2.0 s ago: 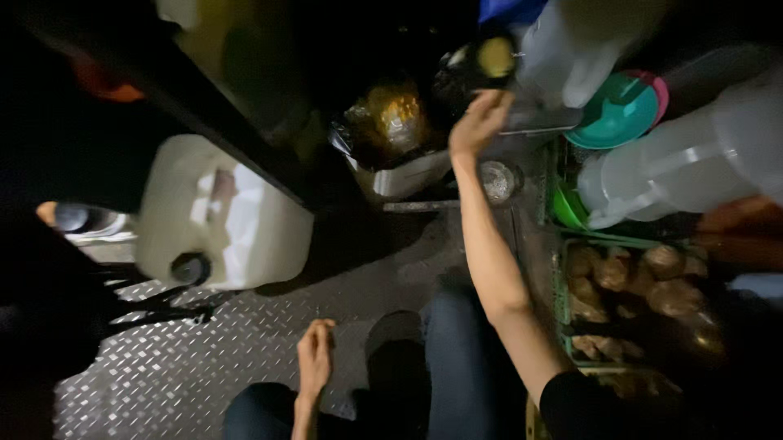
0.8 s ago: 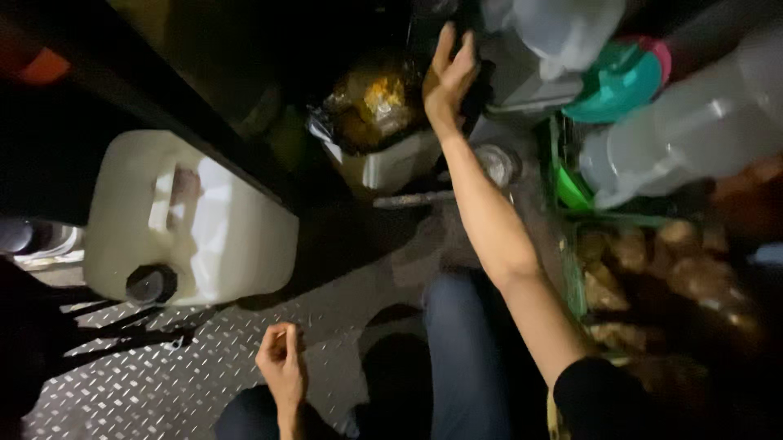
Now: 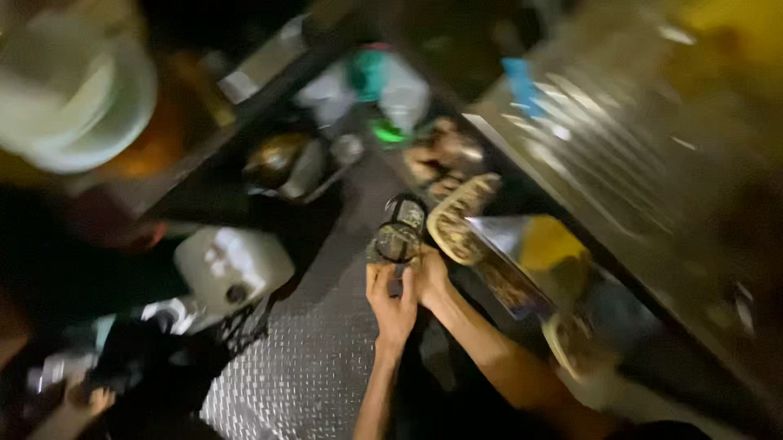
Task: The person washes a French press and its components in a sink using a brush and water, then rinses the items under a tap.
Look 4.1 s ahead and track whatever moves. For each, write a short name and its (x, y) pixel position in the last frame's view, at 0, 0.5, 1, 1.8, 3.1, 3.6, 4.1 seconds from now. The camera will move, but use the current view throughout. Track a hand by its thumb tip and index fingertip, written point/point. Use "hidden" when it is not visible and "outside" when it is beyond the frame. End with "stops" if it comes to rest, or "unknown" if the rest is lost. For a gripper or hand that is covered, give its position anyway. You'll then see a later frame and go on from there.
black-framed glass French press: (400, 229) (645, 301) outside outside outside outside (781, 300)
left hand: (410, 271)/(401, 267) (614, 305)/(608, 294) outside outside outside outside outside
right hand: (417, 242)/(409, 240) outside/(750, 351) outside outside outside outside outside

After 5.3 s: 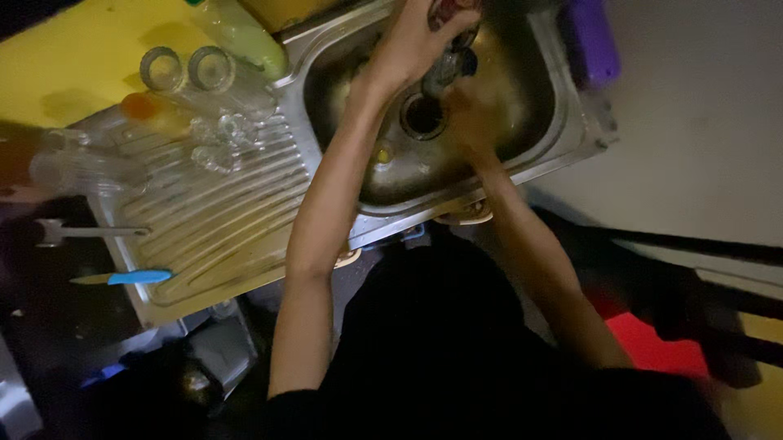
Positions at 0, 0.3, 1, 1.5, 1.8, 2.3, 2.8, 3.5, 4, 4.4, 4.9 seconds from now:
black-framed glass French press: (443, 76) (450, 77) (456, 95) (457, 91) (452, 93) (421, 85) (444, 122) (455, 69) (451, 75) stops
blue French press lid with plunger: hidden hidden hidden hidden (411, 112) (334, 107) (351, 108) stops
flexible faucet with red spray head: (453, 20) (467, 10) (467, 10) (467, 10) (467, 10) (467, 10) (467, 10) (466, 23) (473, 17) (451, 20) (453, 25)
left hand: (475, 11)/outside (447, 80)/(446, 68) (450, 135)/(453, 114) (447, 117)/(447, 111) (406, 112)/(405, 104) (317, 106)/(316, 97) (335, 110)/(334, 105) outside (483, 7)/outside (471, 5)/outside (474, 4)/outside
right hand: (460, 84)/(448, 85) (473, 88)/(463, 90) (455, 101)/(456, 94) (471, 76)/(472, 76) (475, 68)/(468, 79) (441, 92)/(436, 103) (469, 106)/(465, 117) (448, 98)/(443, 109) (463, 86)/(457, 98) (443, 87)/(435, 99) (437, 103)/(429, 103)

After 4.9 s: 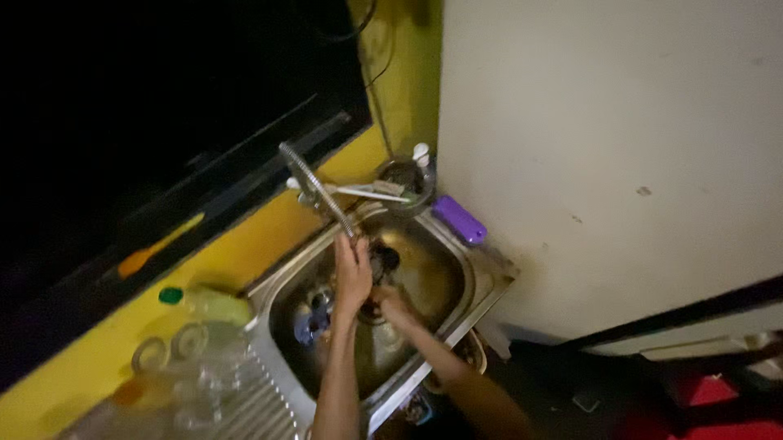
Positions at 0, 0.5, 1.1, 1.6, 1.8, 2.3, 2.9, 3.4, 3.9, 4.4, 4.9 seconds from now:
black-framed glass French press: (377, 275) (379, 296) (379, 299) (382, 297) (402, 288) (424, 265) (420, 259) (414, 267) stops
blue-framed glass French press: (322, 303) (322, 303) (322, 303) (322, 303) (322, 303) (322, 303) (321, 291) (330, 282) (364, 282) stops
flexible faucet with red spray head: (358, 248) (360, 242) (357, 246) (352, 247) (346, 242) (342, 244) (349, 244) (349, 244) (349, 244) (349, 244) (343, 235)
left hand: (361, 238)/(355, 228) (363, 239)/(356, 230) (362, 243)/(353, 231) (357, 247)/(348, 232) (354, 242)/(345, 227) (350, 243)/(338, 226) (328, 289)/(310, 283) (345, 293)/(320, 264) (380, 274)/(336, 266) (340, 271)/(314, 259) (356, 238)/(337, 217)
right hand: (380, 292)/(373, 295) (385, 293)/(380, 297) (392, 289)/(388, 294) (399, 285)/(399, 287) (395, 280)/(400, 279) (385, 297)/(384, 287) (438, 266)/(435, 270) (427, 274)/(431, 263) (371, 314)/(372, 308) (366, 294)/(368, 302) (362, 281)/(363, 291)

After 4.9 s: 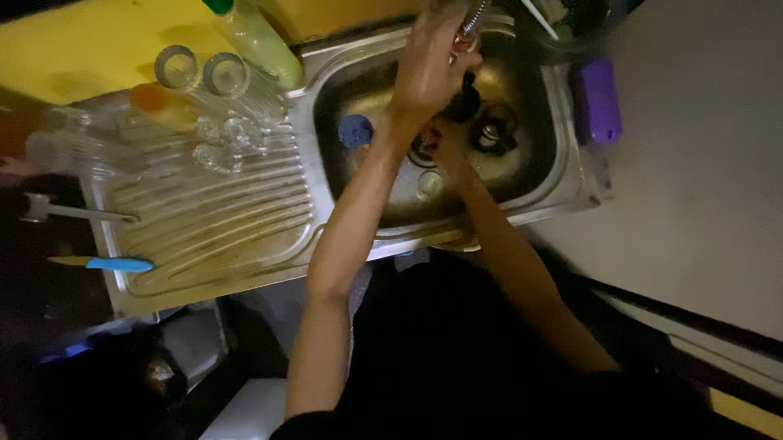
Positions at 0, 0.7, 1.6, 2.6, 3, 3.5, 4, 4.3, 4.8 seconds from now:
blue-framed glass French press: (440, 120) (428, 126) (432, 116) (425, 118) (478, 146) (419, 152) (390, 106) stops
flexible faucet with red spray head: (462, 46) (463, 54) (445, 62) (448, 51) (449, 62) (457, 59) stops
long-handled brush with green sponge head: (541, 20) (541, 20) (541, 20) (541, 20) (541, 20) (541, 20) (541, 20) (541, 20) outside
left hand: (475, 61)/(472, 13) (479, 75)/(473, 12) (461, 79)/(454, 30) (461, 68)/(457, 30) (467, 63)/(465, 57) (420, 82)/(410, 27) (309, 186)/(307, 159) (332, 198)/(335, 178) (423, 208)/(426, 191)
right hand: (433, 117)/(426, 128) (433, 119)/(427, 132) (448, 121)/(435, 135) (439, 117)/(439, 140) (420, 141)/(441, 144) (410, 131)/(425, 142) (398, 132)/(407, 129) (398, 154)/(405, 148) outside

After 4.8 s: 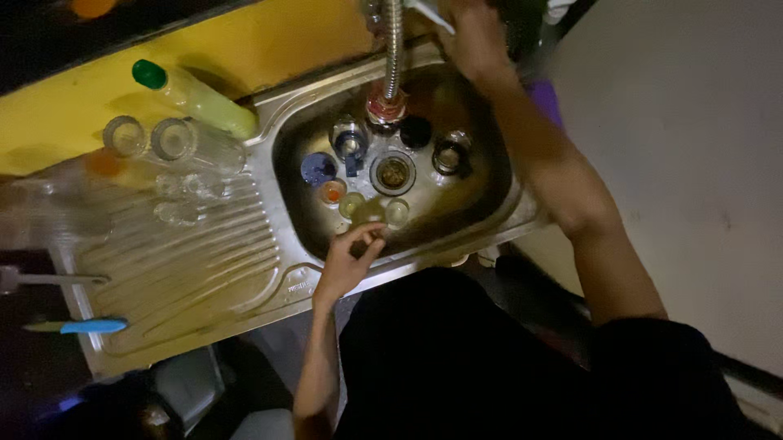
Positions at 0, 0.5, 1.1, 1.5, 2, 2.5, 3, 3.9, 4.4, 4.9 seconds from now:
long-handled brush with green sponge head: (438, 18) (545, 13) (420, 206) (425, 201) (422, 200) (422, 192) (419, 193) (438, 203) (436, 220) (427, 216)
dish soap bottle with green cap: (199, 100) (199, 100) (199, 100) (199, 100) (199, 100) (199, 100) (199, 100) (214, 109) (218, 79) (198, 111)
left hand: (381, 244)/(382, 227) (369, 241)/(370, 225) (376, 209)/(378, 206) (382, 221)/(383, 219) (382, 236)/(382, 233) (383, 238)/(381, 234) (382, 237)/(381, 234) (227, 108)/(159, 79) (245, 92)/(175, 47) (209, 116)/(221, 71)
right hand: (436, 29)/(441, 4) outside (421, 223)/(414, 222) (419, 221)/(414, 221) (419, 225)/(416, 224) (424, 222)/(414, 213) (417, 225)/(417, 213) (439, 215)/(431, 203) (445, 255)/(436, 250) (427, 246)/(420, 245)

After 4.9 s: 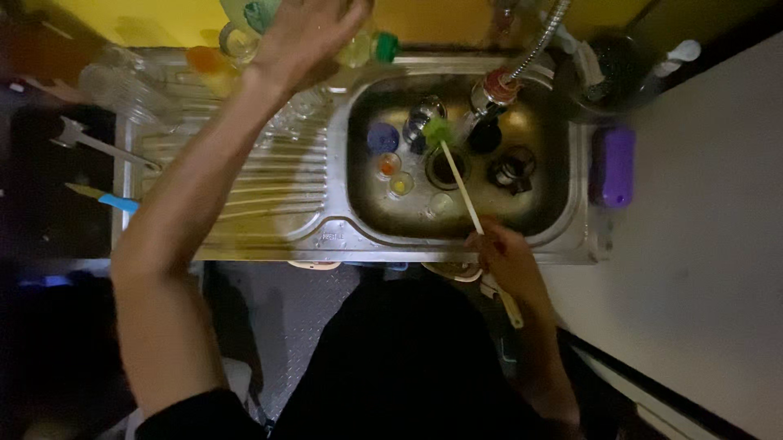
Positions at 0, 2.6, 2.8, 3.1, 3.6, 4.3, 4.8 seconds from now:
blue-framed glass French press: (423, 122) (423, 122) (423, 122) (424, 120) (438, 118) (431, 103) (424, 103)
long-handled brush with green sponge head: (472, 214) (473, 234) (478, 235) (495, 241) (502, 246) (503, 255) (454, 179)
dish soap bottle with green cap: (321, 34) hidden (327, 51) stops
right hand: (474, 236)/(465, 234) (475, 255)/(469, 242) (485, 261)/(479, 252) (500, 267)/(500, 248) (505, 273)/(505, 253) (510, 281)/(509, 257) (467, 209)/(463, 192)

